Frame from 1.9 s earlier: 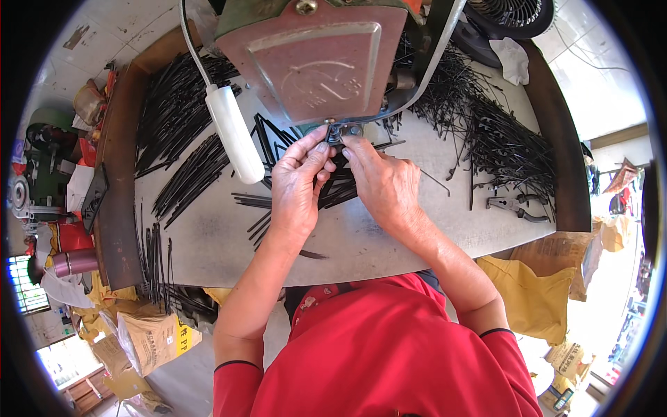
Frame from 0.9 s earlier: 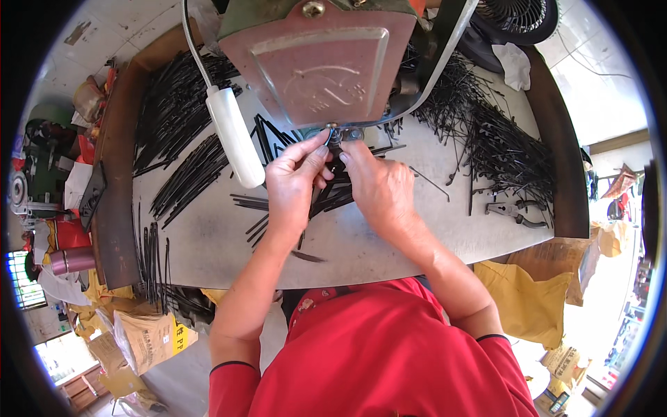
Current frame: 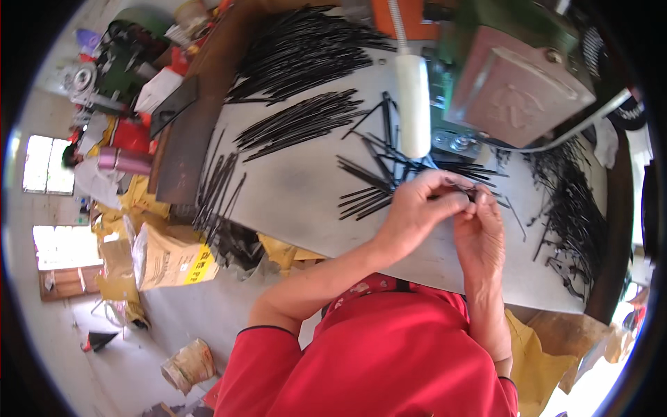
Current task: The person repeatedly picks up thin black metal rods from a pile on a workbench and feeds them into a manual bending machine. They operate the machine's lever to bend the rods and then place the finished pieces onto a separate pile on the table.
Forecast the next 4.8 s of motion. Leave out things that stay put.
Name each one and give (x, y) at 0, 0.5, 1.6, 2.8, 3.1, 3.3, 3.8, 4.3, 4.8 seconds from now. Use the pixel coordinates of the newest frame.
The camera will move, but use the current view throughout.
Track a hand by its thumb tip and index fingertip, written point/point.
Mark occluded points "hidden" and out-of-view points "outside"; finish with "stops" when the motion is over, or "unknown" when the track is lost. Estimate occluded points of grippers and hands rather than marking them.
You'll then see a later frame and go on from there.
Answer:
short black rod with wire link: (467, 192) (504, 212) (505, 205) (508, 204) (502, 202) stops
left hand: (457, 194)/(459, 180) (225, 196)/(199, 170) (256, 233)/(220, 235) (230, 189)/(203, 174) (220, 192)/(209, 186) (220, 189)/(207, 180) (224, 177)/(219, 166) (171, 154)/(170, 153) (223, 183)/(212, 176)
right hand: (486, 196)/(482, 185) (504, 208)/(503, 203) (499, 200)/(524, 171) (501, 198)/(521, 170) (496, 198)/(516, 169) (496, 199)/(514, 170) (499, 194)/(516, 167) stops

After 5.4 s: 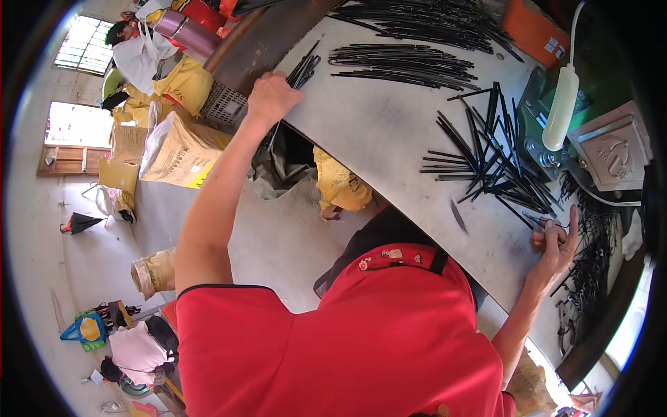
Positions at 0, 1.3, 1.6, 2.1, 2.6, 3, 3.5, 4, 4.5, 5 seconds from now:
bundle of black assembled ribs: (286, 96) (276, 84) stops
short black rod with wire link: (548, 228) (559, 231) (557, 231) (552, 243) (539, 237) (550, 204) (541, 192) (539, 191) (538, 192) (544, 192)
long black channel rod: hidden hidden hidden hidden hidden (500, 113) (499, 182) (500, 181) (494, 181) (508, 193)
left hand: (292, 95)/(281, 84) (311, 75)/(286, 48) (393, 84)/(376, 44) (437, 82)/(436, 52) (492, 90)/(493, 83) (520, 102)/(522, 94) (534, 157)/(534, 147) (536, 161)/(537, 154) (536, 157)/(530, 151) (535, 170)/(528, 164)
right hand: (552, 222)/(570, 208) (559, 225)/(579, 210) (558, 223)/(579, 214) (548, 240)/(579, 211) (538, 235)/(538, 232) (558, 189)/(546, 191) (550, 178)/(540, 177) (549, 178)/(540, 175) (546, 175)/(537, 179) (549, 176)/(541, 180)

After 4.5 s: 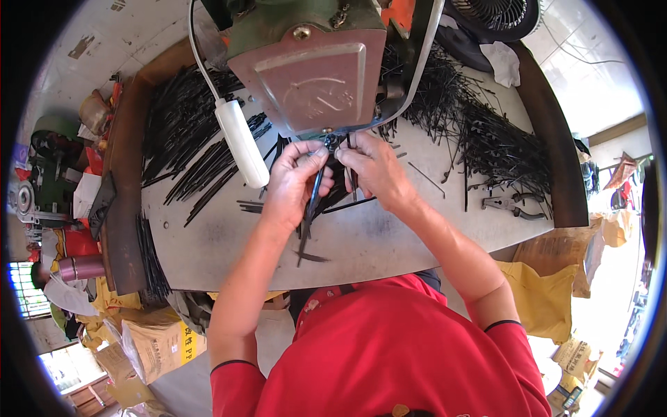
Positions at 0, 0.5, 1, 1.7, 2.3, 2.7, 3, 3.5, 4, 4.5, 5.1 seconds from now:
short black rod with wire link: (352, 169) (355, 163) (341, 172) (357, 212) (367, 183) (367, 134) (371, 138) (371, 137) (373, 138) (348, 131) (288, 207)
long black channel rod: (312, 203) (326, 201) (331, 212) (305, 226) (332, 211) (302, 145) (288, 150) (290, 150) (292, 150) (291, 145) (282, 200)
left hand: (323, 148)/(320, 145) (327, 162)/(323, 160) (338, 210)/(333, 190) (321, 227)/(331, 216) (339, 218)/(340, 194) (284, 152)/(281, 145) (292, 144)/(285, 141) (294, 145)/(287, 145) (292, 149)/(287, 150) (286, 143)/(277, 138) (254, 142)/(262, 142)
right hand: (344, 151)/(343, 159) (344, 150)/(345, 158) (337, 180)/(332, 161) (353, 222)/(340, 207) (360, 194)/(361, 188) (380, 131)/(370, 133) (382, 134)/(373, 134) (382, 133)/(374, 133) (380, 135)/(372, 133) (380, 115)/(372, 121) (459, 181)/(452, 171)

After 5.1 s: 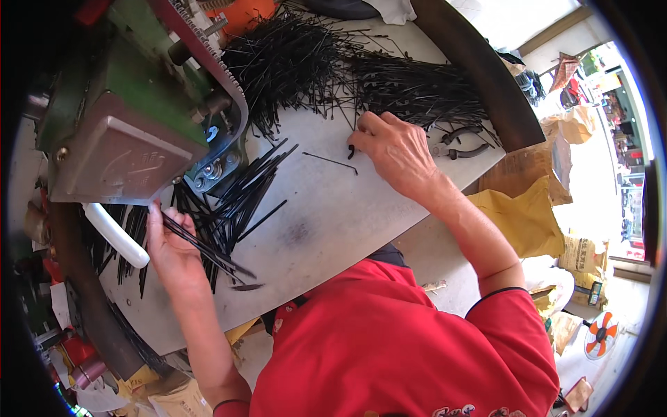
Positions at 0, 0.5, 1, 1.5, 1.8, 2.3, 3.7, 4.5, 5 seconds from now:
short black rod with wire link: (206, 250) (215, 255) (231, 249) (232, 244) (231, 245) (229, 246) (261, 224) stops
long black channel rod: (198, 246) (208, 250) (224, 244) (225, 233) (224, 234) (222, 235) (244, 224) stops
thin black rod with end fitting: (355, 130) (346, 138) (269, 197) (276, 223) (276, 224) (276, 224) (281, 211) stops
left hand: (149, 206)/(158, 200) (179, 214)/(182, 205) (202, 197)/(205, 190) (211, 178)/(209, 171) (211, 177)/(209, 170) (209, 177)/(209, 171) (219, 176)/(209, 185) stops
right hand: (370, 149)/(358, 142) (361, 141)/(350, 137) (261, 183)/(251, 176) (227, 171)/(233, 177) (226, 170)/(227, 176) (221, 168)/(222, 174) (234, 172)/(230, 180) (230, 172)/(225, 177) (228, 171)/(226, 182)

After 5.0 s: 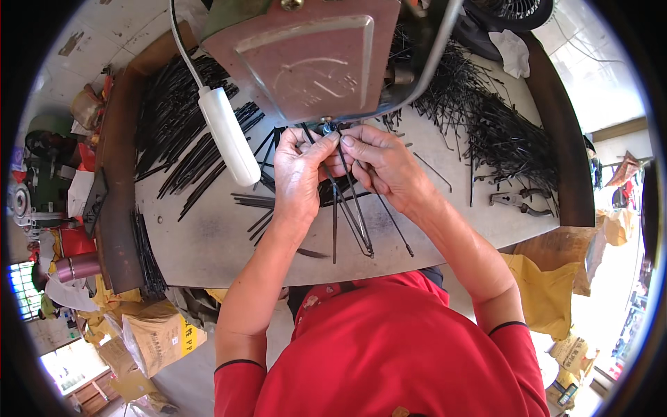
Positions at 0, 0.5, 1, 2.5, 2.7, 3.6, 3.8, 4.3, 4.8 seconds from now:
short black rod with wire link: (353, 200) (278, 257) hidden hidden hidden hidden hidden hidden hidden
long black channel rod: (338, 193) (271, 246) hidden hidden hidden hidden hidden hidden hidden
thin black rod with end fitting: (378, 197) (286, 258) hidden hidden hidden hidden hidden hidden hidden
thin hooked wire: (434, 170) (434, 170) (429, 166) (349, 145) stops
left hand: (334, 134)/(316, 140) (261, 180)/(248, 178) (312, 209)/(314, 199) (320, 139)/(321, 128) stops
right hand: (348, 137)/(340, 147) (348, 181)/(338, 179) (441, 166)/(444, 166) (352, 154)/(353, 142) (352, 153)/(354, 142) (353, 154)/(353, 140) (352, 154)/(353, 140) (351, 155)/(352, 142) (349, 159)/(349, 143)

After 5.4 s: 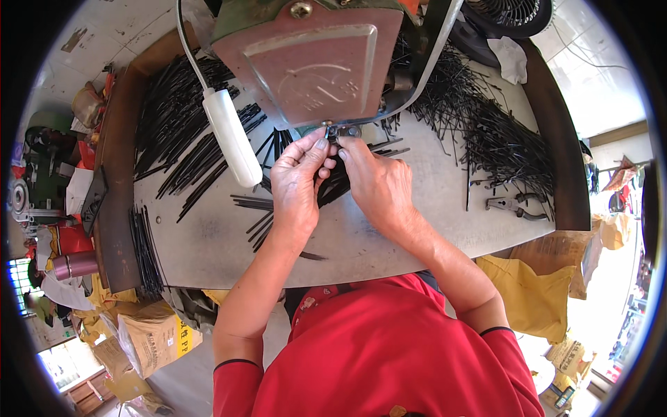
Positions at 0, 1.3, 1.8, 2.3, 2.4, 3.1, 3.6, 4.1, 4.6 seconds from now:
short black channel rod: (323, 156) (401, 205) (382, 191) (349, 167) (350, 167) (348, 166) (347, 165) (348, 166) (357, 161)
long black channel rod: hidden (203, 192) (244, 192) (314, 196) (314, 196) (317, 196) (323, 199) (323, 199) (309, 203)
left hand: (325, 143)/(328, 134) (230, 177)/(224, 170) (258, 170)/(250, 158) (319, 146)/(320, 133) (320, 147)/(321, 133) (324, 147)/(324, 134) (327, 147)/(325, 133) (326, 145)/(324, 132) (322, 151)/(316, 146)
right hand: (352, 160)/(352, 147) (406, 202)/(396, 174) (373, 186)/(370, 187) (346, 152)/(338, 150) (347, 151)/(341, 148) unknown

